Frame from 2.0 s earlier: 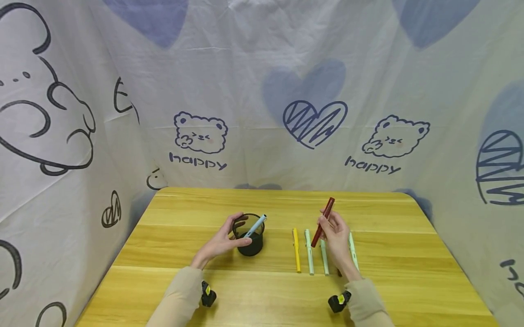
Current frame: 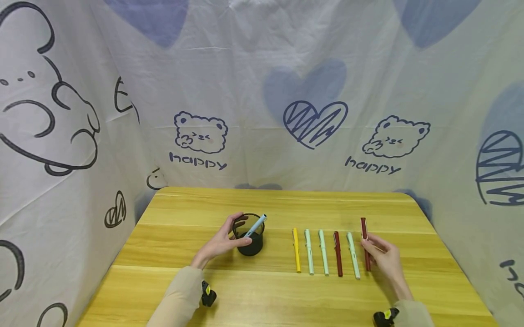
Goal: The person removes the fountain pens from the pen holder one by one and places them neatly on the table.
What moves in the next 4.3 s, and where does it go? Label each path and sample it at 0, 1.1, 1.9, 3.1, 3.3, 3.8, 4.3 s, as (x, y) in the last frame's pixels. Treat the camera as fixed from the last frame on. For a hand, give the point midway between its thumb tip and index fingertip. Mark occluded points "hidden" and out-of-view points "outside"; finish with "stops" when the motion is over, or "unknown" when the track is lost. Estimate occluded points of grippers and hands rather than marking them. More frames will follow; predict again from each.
dark red fountain pen: (366, 244) (373, 253) (373, 257) stops
right hand: (354, 233) (364, 243) (364, 249) stops

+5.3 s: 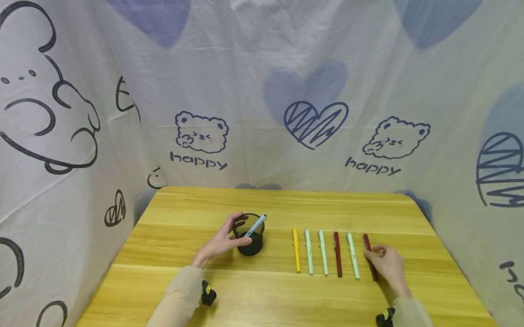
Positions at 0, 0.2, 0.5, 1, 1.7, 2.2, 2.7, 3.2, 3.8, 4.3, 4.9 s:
light blue fountain pen: (252, 230) (252, 230) (252, 230) (252, 230) (252, 230) (253, 230) (257, 227) (268, 222) (282, 215) (294, 220) (317, 232)
right hand: (362, 246) (360, 242) (341, 232) (280, 217) (258, 217) (257, 219) (263, 214) (275, 209) (286, 203) (292, 209) (312, 218)

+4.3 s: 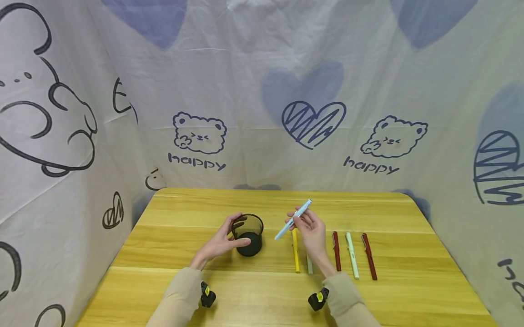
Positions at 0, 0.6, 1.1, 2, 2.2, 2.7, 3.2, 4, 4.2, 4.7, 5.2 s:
light blue fountain pen: (293, 220) (316, 232) (330, 239) (368, 248) (375, 251) (386, 254) (389, 259) stops
right hand: (291, 209) (311, 218) (325, 227) (358, 234) (365, 236) (376, 239) (376, 245) (379, 249) stops

